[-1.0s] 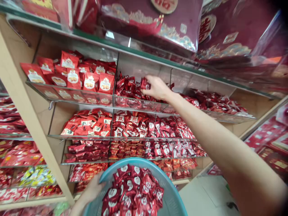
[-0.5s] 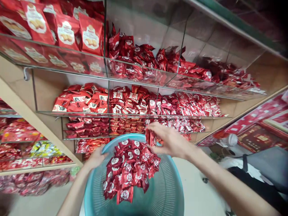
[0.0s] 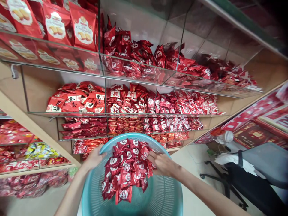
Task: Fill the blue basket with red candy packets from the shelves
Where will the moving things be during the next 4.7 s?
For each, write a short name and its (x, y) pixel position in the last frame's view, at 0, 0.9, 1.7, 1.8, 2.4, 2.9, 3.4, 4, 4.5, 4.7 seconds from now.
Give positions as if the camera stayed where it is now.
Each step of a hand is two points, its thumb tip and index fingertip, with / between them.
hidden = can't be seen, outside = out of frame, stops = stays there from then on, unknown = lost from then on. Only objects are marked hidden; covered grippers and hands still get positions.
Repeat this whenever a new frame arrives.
blue plastic basket: (132, 179) (132, 175) (135, 157) (135, 153) (134, 149) (133, 148) (134, 150) (134, 148) stops
red candy packet: (148, 147) (147, 157) hidden hidden hidden hidden hidden hidden hidden hidden
red candy packet: hidden hidden hidden hidden hidden hidden (130, 67) (135, 63) (137, 66) (138, 68)

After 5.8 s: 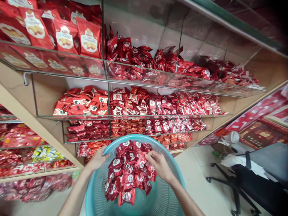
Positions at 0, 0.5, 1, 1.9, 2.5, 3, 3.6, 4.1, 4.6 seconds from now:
blue plastic basket: (135, 179) (134, 182) (133, 185) stops
red candy packet: (142, 163) (139, 171) (146, 168) (143, 170) hidden hidden hidden hidden hidden
right hand: (146, 156)/(148, 162) (143, 163)/(143, 168) (150, 160)/(151, 165) (145, 164)/(144, 164) (139, 170)/(135, 173) (138, 163)/(140, 165) (138, 176)/(142, 173) (136, 183)/(141, 181) (140, 176)/(144, 177)

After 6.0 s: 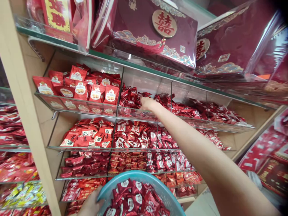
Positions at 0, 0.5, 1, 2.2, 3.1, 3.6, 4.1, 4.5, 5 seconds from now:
blue plastic basket: (137, 197) (137, 203) outside outside outside outside outside outside outside
red candy packet: hidden hidden (147, 108) outside outside outside outside outside outside
left hand: (104, 200)/(107, 190) (104, 199)/(108, 191) (106, 198)/(108, 192) (105, 201)/(109, 195) (106, 200)/(108, 196) (106, 200)/(107, 195) (107, 199)/(108, 194) stops
right hand: (138, 115)/(141, 103) (142, 112)/(145, 108) (146, 109)/(147, 107) outside outside outside outside outside outside

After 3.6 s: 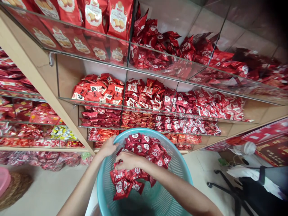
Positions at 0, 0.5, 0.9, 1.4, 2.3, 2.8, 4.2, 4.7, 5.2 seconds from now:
blue plastic basket: (144, 175) (145, 176) (144, 177) (145, 177) (144, 176) (144, 176) (142, 174) (142, 167) (144, 145)
right hand: (116, 170)/(118, 168) (113, 182)/(115, 176) (124, 178)/(125, 171) (141, 190)/(141, 194) (144, 189)/(142, 193) (155, 185)/(155, 190) (161, 167)/(163, 160) (160, 151)/(162, 146) (189, 57)/(186, 64)

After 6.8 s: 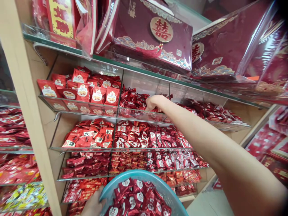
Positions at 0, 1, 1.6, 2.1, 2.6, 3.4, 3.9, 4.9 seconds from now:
blue plastic basket: (140, 197) (139, 214) outside outside outside outside stops
bunch of red candy packets: hidden (152, 105) (155, 185) outside outside (156, 213) outside outside
right hand: (138, 109)/(146, 106) (151, 101)/(154, 102) (160, 178)/(163, 185) (151, 213)/outside outside (158, 198)/(156, 198) (152, 201)/(149, 207) (143, 215)/outside

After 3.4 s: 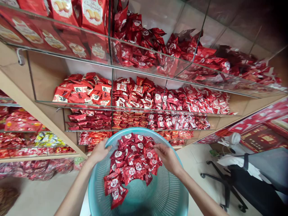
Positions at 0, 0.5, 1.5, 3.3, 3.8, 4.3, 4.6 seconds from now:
blue plastic basket: (138, 175) (138, 174) (138, 175) (137, 157) (139, 149) stops
bunch of red candy packets: (152, 157) (149, 160) (141, 165) hidden hidden hidden hidden
right hand: (155, 148)/(153, 148) (149, 150)/(146, 153) (141, 159)/(139, 161) unknown

